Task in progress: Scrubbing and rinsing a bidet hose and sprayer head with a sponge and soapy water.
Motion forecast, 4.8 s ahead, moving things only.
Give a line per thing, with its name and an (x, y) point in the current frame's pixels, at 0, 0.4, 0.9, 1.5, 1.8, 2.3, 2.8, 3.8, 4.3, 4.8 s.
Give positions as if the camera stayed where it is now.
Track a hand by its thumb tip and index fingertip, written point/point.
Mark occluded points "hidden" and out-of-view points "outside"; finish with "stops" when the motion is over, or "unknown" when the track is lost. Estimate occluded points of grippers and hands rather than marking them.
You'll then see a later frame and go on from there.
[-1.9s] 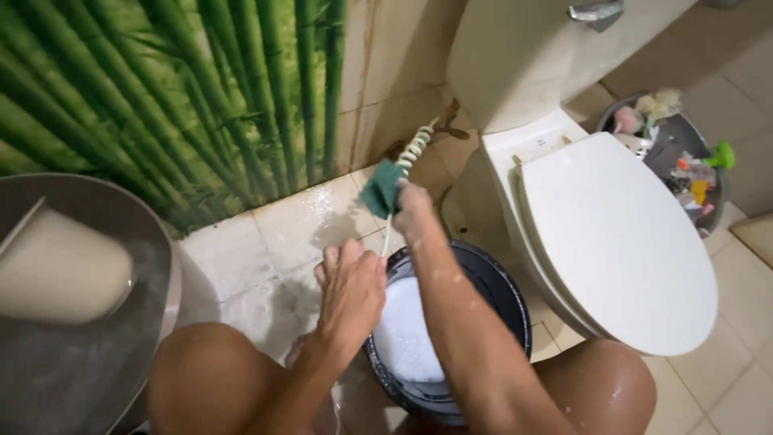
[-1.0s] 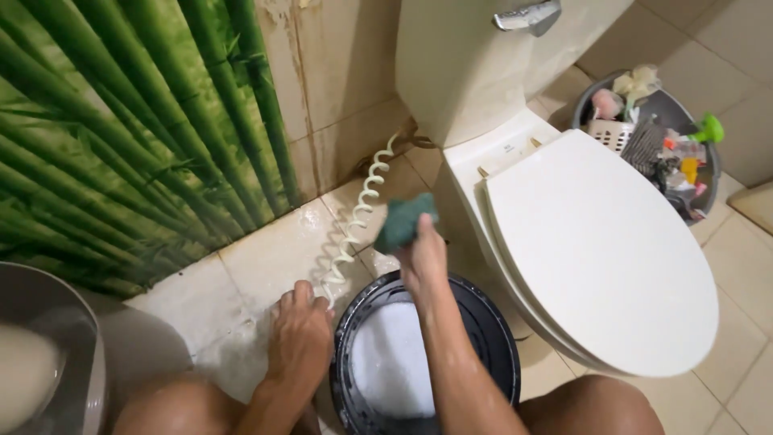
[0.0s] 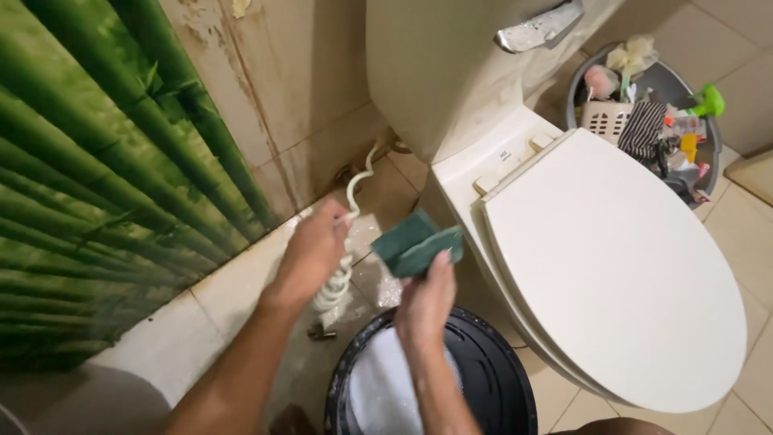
green scouring sponge: (417, 245) (357, 189) (360, 210) (368, 164) (372, 176) (353, 185) (356, 204) (373, 219) (386, 227) (409, 200)
white coiled bidet hose with chrome sprayer: (341, 260) (351, 264) (362, 246) (357, 236) (355, 228) (362, 237) (355, 240) (360, 240) (376, 247) (372, 231)
left hand: (348, 220)/(348, 224) (356, 234)/(357, 228) (356, 156)/(352, 179) (363, 243)/(352, 263) (364, 234)/(351, 244) (377, 249)/(363, 257) (364, 242)/(331, 225) (394, 160)/(395, 172) (403, 140)/(398, 138) (369, 182)/(382, 196)
right hand: (451, 255)/(433, 237) (371, 170)/(354, 182) (379, 178)/(365, 197) (393, 155)/(377, 145) (380, 161)/(370, 162) (372, 167)/(354, 166) (366, 197)/(354, 203) (383, 203)/(370, 212) (394, 213)/(378, 221) (436, 206)/(414, 195)

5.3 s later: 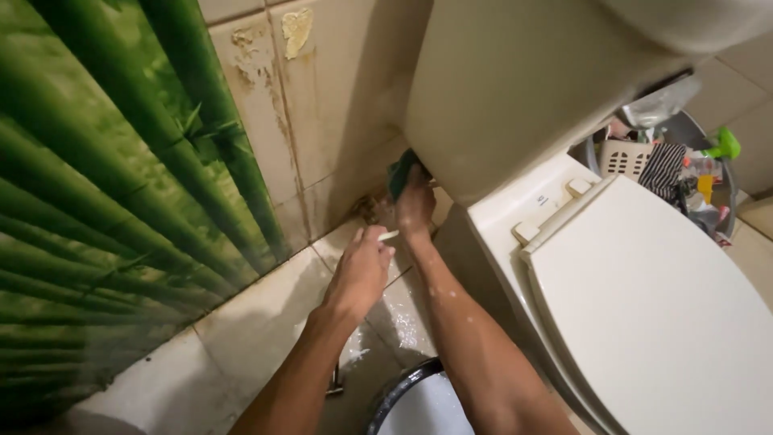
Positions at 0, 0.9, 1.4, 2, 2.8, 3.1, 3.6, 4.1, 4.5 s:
green scouring sponge: (402, 174) (391, 184) (396, 197) (379, 219) (376, 192) (385, 229) (369, 208) (378, 269) (378, 238)
white coiled bidet hose with chrome sprayer: (383, 239) (380, 236) (386, 232) (381, 253) (372, 238) (366, 251) (356, 256) (334, 298) (362, 301)
left hand: (388, 246)/(381, 230) (391, 243)/(380, 226) (393, 243)/(381, 224) (378, 235)/(378, 239) (368, 243)/(373, 245) (358, 249)/(362, 259) (355, 259)/(360, 267) (347, 266)/(354, 277) (365, 310)/(358, 321)
right hand: (413, 170)/(396, 180) (405, 165)/(398, 171) (427, 184)/(409, 174) (395, 196)/(374, 206) (388, 183)/(372, 188) (401, 200)/(381, 204) (378, 192)/(363, 202) (395, 249)/(368, 253) (381, 221)/(367, 231)

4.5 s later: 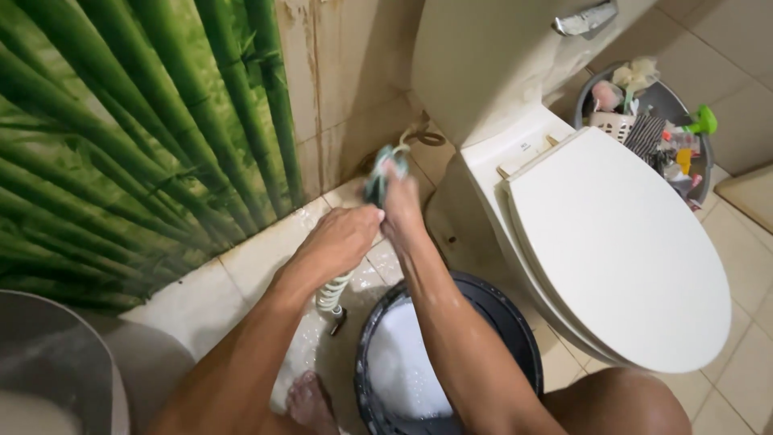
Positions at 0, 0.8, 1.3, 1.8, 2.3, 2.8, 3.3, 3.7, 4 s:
green scouring sponge: (383, 176) (379, 227) (375, 175) (388, 219) (364, 190) (389, 271) (360, 244) (379, 231) (352, 321)
white coiled bidet hose with chrome sprayer: (368, 224) (362, 247) (368, 229) (349, 233) (366, 237) (358, 257) (367, 269) (352, 261) (354, 278)
left hand: (372, 220)/(365, 233) (370, 225)/(370, 226) (359, 224)/(362, 234) (352, 230)/(357, 241) (355, 269)/(350, 276) (349, 255)/(354, 257) (354, 314)/(348, 319) (342, 301)/(351, 296) (341, 329)/(332, 320)
right hand: (385, 162)/(373, 171) (384, 217)/(359, 220) (385, 159)/(372, 156) (409, 198)/(382, 201) (374, 170)/(359, 180) (408, 246)/(380, 246) (370, 217)/(355, 228) (395, 216)/(371, 218) (366, 303)/(339, 306)

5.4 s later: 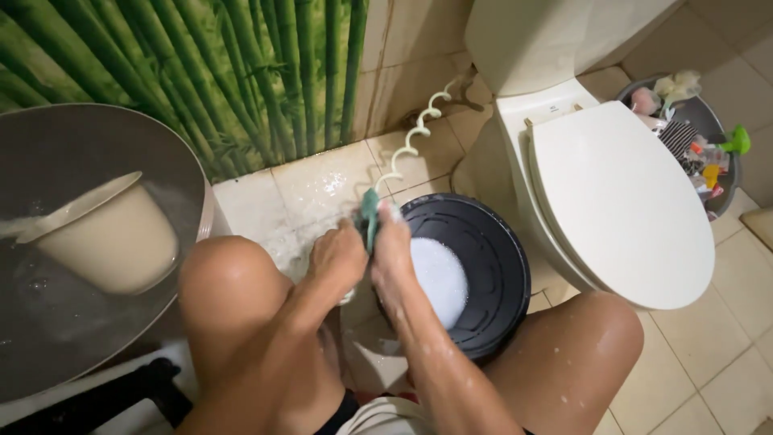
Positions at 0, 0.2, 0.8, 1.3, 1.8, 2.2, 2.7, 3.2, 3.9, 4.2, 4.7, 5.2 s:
green scouring sponge: (371, 215) (385, 185) (396, 219) (357, 218) (389, 161) (394, 188) (367, 251) (408, 185) (385, 278) (364, 251) (380, 158) (360, 278)
white coiled bidet hose with chrome sprayer: (384, 187) (382, 196) (383, 188) (375, 195) (391, 183) (373, 205) (392, 206) (402, 212) (378, 212) (391, 214) (383, 198) (389, 192)
left hand: (354, 239)/(347, 229) (360, 245)/(361, 248) (374, 207)/(373, 199) (357, 248)/(358, 248) (364, 250)/(360, 259) (350, 233)/(360, 234) (364, 280)/(363, 273) (366, 281)/(368, 287) (348, 280)/(354, 270) (351, 297)/(351, 294) (356, 273)/(362, 285) (345, 238)/(347, 232)
right hand: (384, 199)/(365, 202) (394, 170)/(383, 170) (413, 199)/(385, 194) (368, 200)/(351, 201) (404, 138)/(388, 143) (409, 155)/(381, 163) (370, 242)/(362, 256) (408, 165)/(399, 165) (407, 264)/(382, 270) (363, 237)/(346, 248) (399, 145)/(379, 148) (367, 252)/(347, 256)

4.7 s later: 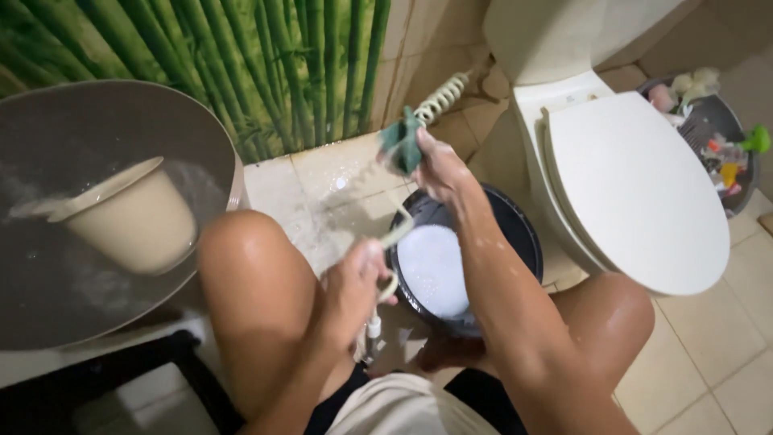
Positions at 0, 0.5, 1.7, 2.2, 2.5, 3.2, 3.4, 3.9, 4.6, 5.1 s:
green scouring sponge: (402, 144) (377, 258) (440, 142) (416, 201) (399, 229) (478, 194) (516, 189) (491, 207) (495, 223) (464, 263)
white coiled bidet hose with chrome sprayer: (405, 181) (412, 175) (429, 184) (389, 147) (418, 147) (481, 140) (506, 140) (523, 139) (493, 121) (459, 133)
left hand: (376, 250)/(380, 262) (368, 215)/(369, 210) (393, 235)/(393, 249) (368, 184)/(383, 197) (393, 176)/(421, 175) (443, 207)/(435, 206) (443, 193)/(444, 174) (525, 155)/(528, 149) (533, 153)/(534, 149) (442, 55)/(436, 57)
right hand: (422, 132)/(402, 134) (386, 232)/(366, 235) (443, 140)/(435, 142) (423, 179)/(401, 183) (406, 207)/(399, 206) (497, 189)/(496, 190) (508, 191)/(524, 153) (485, 199)/(501, 197) (505, 185)/(498, 179) (463, 250)/(474, 246)

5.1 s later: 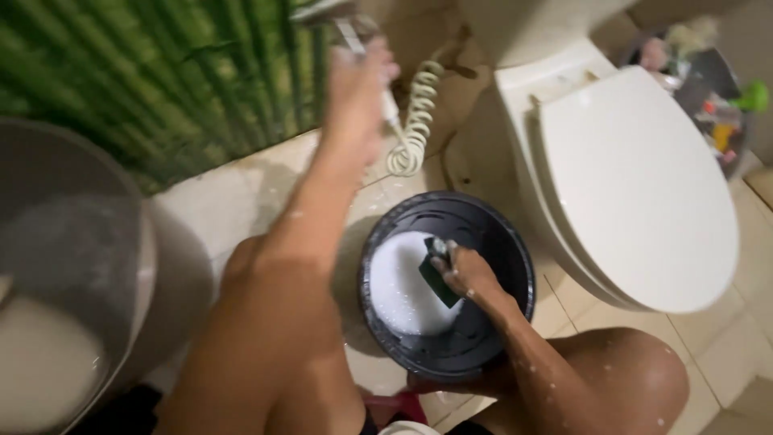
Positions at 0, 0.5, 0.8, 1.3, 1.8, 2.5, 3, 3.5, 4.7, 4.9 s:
green scouring sponge: (438, 271) (403, 295) stops
white coiled bidet hose with chrome sprayer: (411, 139) (418, 157) (326, 182) (360, 146) (395, 154) (399, 125) (389, 173) (402, 116) (378, 60) (416, 72)
beige plastic water dipper: (42, 362) (42, 362) outside outside outside outside outside outside outside outside
left hand: (376, 45)/(372, 46) (329, 135)/(329, 130) (177, 122)/(159, 121) (228, 124)/(222, 139) (331, 112)/(335, 121) (407, 87)/(409, 71) (362, 184)/(373, 179) (341, 103)/(349, 112) (247, 53)/(252, 71) (386, 13)/(405, 13)
right hand: (434, 260)/(446, 252) (130, 192)/(124, 160) (50, 292)/(105, 275) (66, 247)/(23, 199) (63, 196)/(61, 202) outside outside (258, 19)/outside (200, 26)/(190, 49) outside

